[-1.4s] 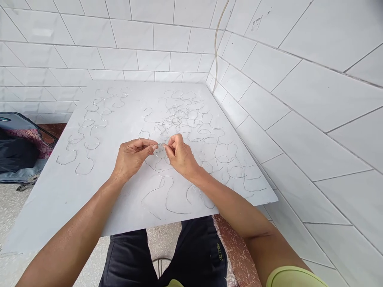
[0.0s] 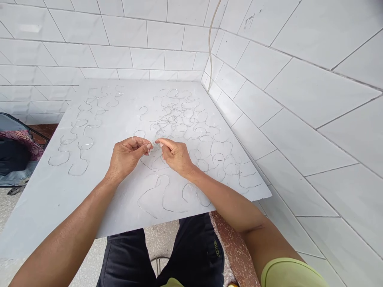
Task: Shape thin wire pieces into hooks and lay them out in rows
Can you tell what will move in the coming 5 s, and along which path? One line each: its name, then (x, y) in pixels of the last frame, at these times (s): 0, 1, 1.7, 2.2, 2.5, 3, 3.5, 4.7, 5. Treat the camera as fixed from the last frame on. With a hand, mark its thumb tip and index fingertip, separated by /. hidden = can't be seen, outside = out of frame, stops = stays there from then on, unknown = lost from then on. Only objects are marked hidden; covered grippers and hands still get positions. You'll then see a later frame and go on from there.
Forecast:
thin wire hook: (153, 147) (150, 152) (147, 154) (149, 155) (149, 156) (151, 156) (150, 158) (157, 149) (154, 148)
left hand: (153, 145)/(151, 147) (150, 146)/(151, 151) (147, 139)/(147, 149) (148, 146)/(151, 145) (149, 148)/(149, 148) (150, 149)/(150, 148) (144, 139)/(152, 150) (157, 151)/(156, 152) (153, 147)/(151, 149)
right hand: (162, 144)/(154, 146) (156, 147)/(156, 155) (152, 153)/(149, 160) (152, 158)/(150, 166) (152, 160)/(152, 167) (154, 160)/(153, 169) (154, 165)/(153, 173) (162, 143)/(159, 149) (161, 144)/(162, 151)

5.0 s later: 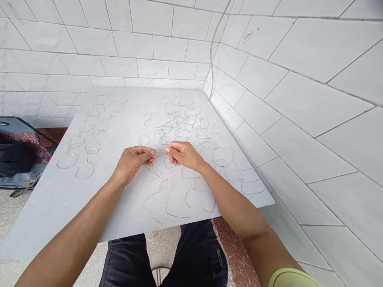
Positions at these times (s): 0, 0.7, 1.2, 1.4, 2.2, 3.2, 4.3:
thin wire hook: (160, 153) (149, 133) (126, 120) (127, 121) (122, 121) (119, 117) (119, 117)
thin wire hook: (144, 140) (144, 140) (144, 140) (144, 140) (144, 140) (145, 141) (148, 133)
left hand: (159, 151)/(156, 154) (140, 145)/(144, 151) (140, 149)/(140, 156) (142, 149)/(142, 156) (144, 150)/(146, 156) (125, 140)/(129, 141) (137, 139)/(139, 135)
right hand: (166, 149)/(166, 156) (153, 129)/(161, 138) (125, 119)/(129, 123) (127, 118)/(130, 122) (122, 120)/(126, 123) (149, 142)/(148, 140) (157, 128)/(158, 126)

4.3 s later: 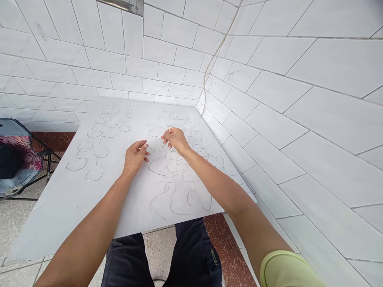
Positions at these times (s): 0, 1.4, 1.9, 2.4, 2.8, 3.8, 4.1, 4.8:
thin wire hook: (155, 141) (159, 155) (166, 159) (164, 157) (163, 159) (165, 157) stops
left hand: (148, 145)/(148, 142) (151, 142)/(160, 147) (166, 153)/(168, 149) (163, 150)/(164, 153) (163, 150)/(162, 157) (162, 150)/(160, 154) (162, 152)/(160, 156) (159, 149)/(159, 152)
right hand: (164, 137)/(166, 136) (168, 152)/(166, 156) (166, 157)/(163, 161) (167, 155)/(163, 161) (167, 157)/(168, 165) (170, 154)/(174, 162) (170, 155)/(175, 163) (174, 150)/(174, 158)

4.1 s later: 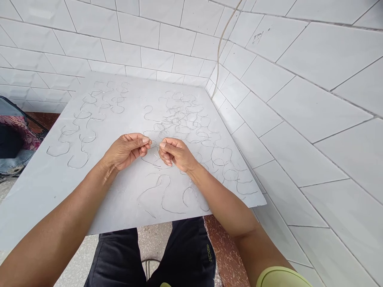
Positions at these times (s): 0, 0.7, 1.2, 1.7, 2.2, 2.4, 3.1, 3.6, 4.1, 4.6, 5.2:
thin wire hook: (154, 148) (154, 145) (155, 146) (156, 148) (157, 148) (158, 148) (155, 151) (155, 149) (155, 146) (160, 148) (160, 143)
left hand: (150, 140)/(148, 145) (147, 136)/(147, 139) (155, 138)/(155, 147) (161, 142)/(156, 150) (159, 146)/(153, 155) (157, 145)/(152, 155) (153, 145)/(146, 153) (154, 142)/(147, 151) (153, 138)/(157, 153) (161, 146)/(157, 153) (157, 143)/(156, 147)
right hand: (160, 144)/(167, 154) (165, 138)/(166, 148) (165, 136)/(159, 142) (164, 137)/(157, 139) (166, 134)/(159, 140) (167, 134)/(161, 140) (163, 138)/(161, 148) (163, 139)/(159, 147) (166, 138)/(158, 142) (164, 142)/(156, 139) (169, 140)/(160, 137)

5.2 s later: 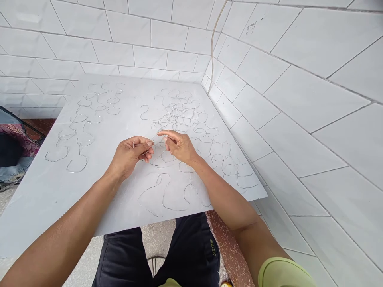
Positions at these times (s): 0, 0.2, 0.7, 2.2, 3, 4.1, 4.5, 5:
right hand: (166, 139)/(157, 137) (168, 138)/(159, 138) (170, 136)/(162, 138) (167, 131)/(171, 143) (170, 133)/(166, 131) (169, 140)/(158, 143) (170, 138)/(160, 139) (173, 140)/(162, 142)

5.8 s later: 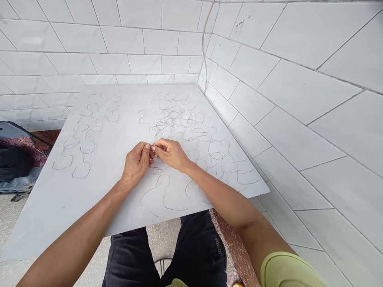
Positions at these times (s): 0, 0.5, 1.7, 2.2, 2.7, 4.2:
left hand: (152, 144)/(154, 153) (151, 148)/(150, 159) (147, 146)/(148, 149) (148, 145)/(149, 148) (148, 146)/(146, 149) (151, 146)/(153, 151)
right hand: (152, 148)/(154, 154) (155, 150)/(151, 153) (151, 155)/(155, 162) (153, 153)/(152, 158) (156, 153)/(152, 158) (158, 151)/(154, 155)

